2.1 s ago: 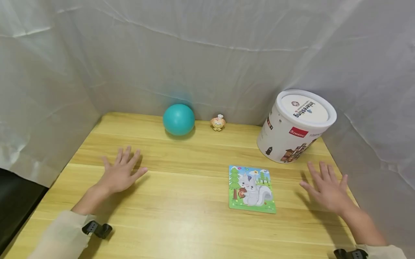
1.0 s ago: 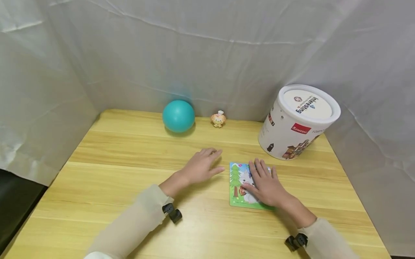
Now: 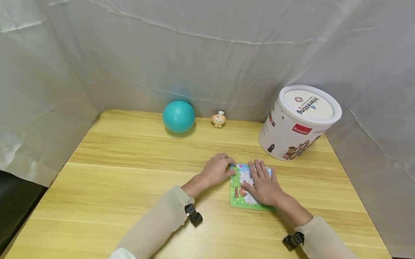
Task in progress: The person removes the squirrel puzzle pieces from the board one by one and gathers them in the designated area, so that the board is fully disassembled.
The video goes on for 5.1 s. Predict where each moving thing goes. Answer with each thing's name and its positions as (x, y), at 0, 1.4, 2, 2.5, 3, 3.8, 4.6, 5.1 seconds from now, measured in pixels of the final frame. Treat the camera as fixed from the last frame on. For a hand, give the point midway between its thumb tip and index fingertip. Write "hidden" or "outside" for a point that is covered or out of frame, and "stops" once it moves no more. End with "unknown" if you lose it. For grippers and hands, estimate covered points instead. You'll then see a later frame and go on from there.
puzzle piece with green treetop: (238, 171) (238, 171) (237, 169) (224, 163) (191, 157) (151, 153) (149, 155) (150, 156)
left hand: (237, 169) (239, 166) (237, 162) (222, 157) (190, 150) (150, 145) (148, 150) (150, 147)

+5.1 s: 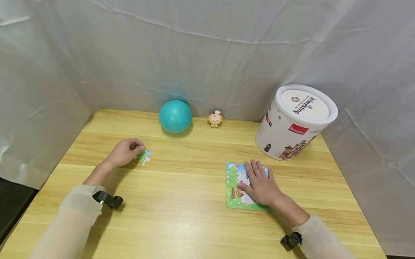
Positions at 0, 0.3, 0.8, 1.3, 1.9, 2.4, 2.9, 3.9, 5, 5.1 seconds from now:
puzzle piece with blue sky: (244, 170) (244, 170) (244, 170) (244, 170) (244, 170) (244, 170) (247, 171) (247, 171) (208, 157) (202, 158)
left hand: (146, 148) (158, 145) (197, 153) (228, 162) (240, 170) (241, 173) (241, 173) (242, 169) (201, 158) (196, 159)
right hand: (243, 172) (245, 172) (254, 172) (254, 172) unknown

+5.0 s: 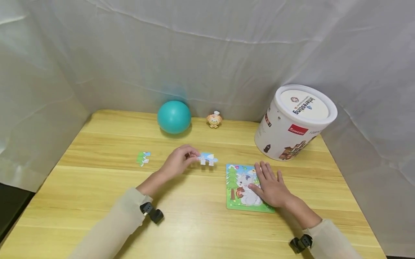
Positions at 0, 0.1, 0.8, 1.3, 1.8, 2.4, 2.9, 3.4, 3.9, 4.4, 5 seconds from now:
puzzle piece with blue sky: (207, 158) (201, 159) (167, 157) (161, 157) stops
left hand: (200, 159) (195, 160) (160, 157) (154, 157) (156, 156) (184, 155) (220, 162) (246, 170) (252, 176) (253, 177) (255, 178)

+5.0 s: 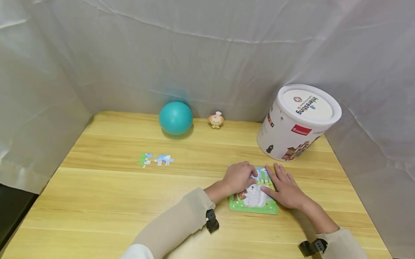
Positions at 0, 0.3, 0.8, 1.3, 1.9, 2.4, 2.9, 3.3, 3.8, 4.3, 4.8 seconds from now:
puzzle piece with small trees and sky: (263, 176) (263, 176) (263, 176) (263, 174) (249, 167) (226, 162) (201, 158) (190, 159) stops
left hand: (258, 179) (258, 179) (259, 178) (259, 176) (245, 168) (223, 164) (198, 160) (186, 162) (184, 163) (193, 161) (210, 164)

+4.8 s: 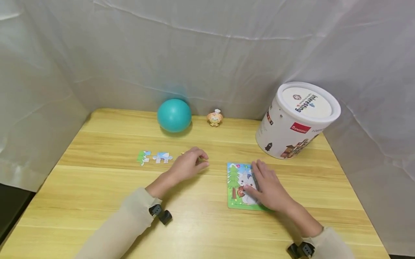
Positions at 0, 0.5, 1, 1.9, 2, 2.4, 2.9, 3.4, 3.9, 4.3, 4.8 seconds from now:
puzzle piece with foliage and squirrel face: (237, 184) (237, 184) (237, 184) (238, 183) (238, 183) (239, 182) (234, 176) (209, 168) (177, 168) (150, 170) (139, 178)
left hand: (209, 162) (229, 170) (237, 178) (237, 180) (237, 179) (237, 178) (232, 169) (206, 163) (172, 163) (146, 166) (138, 172)
right hand: (250, 174) (243, 181) unknown

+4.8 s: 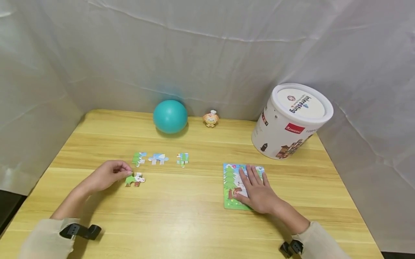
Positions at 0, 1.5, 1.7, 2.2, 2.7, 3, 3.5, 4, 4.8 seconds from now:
left hand: (133, 173) (139, 165) (149, 164) (189, 168) (226, 175) (237, 175) (245, 181) (245, 178) (247, 176)

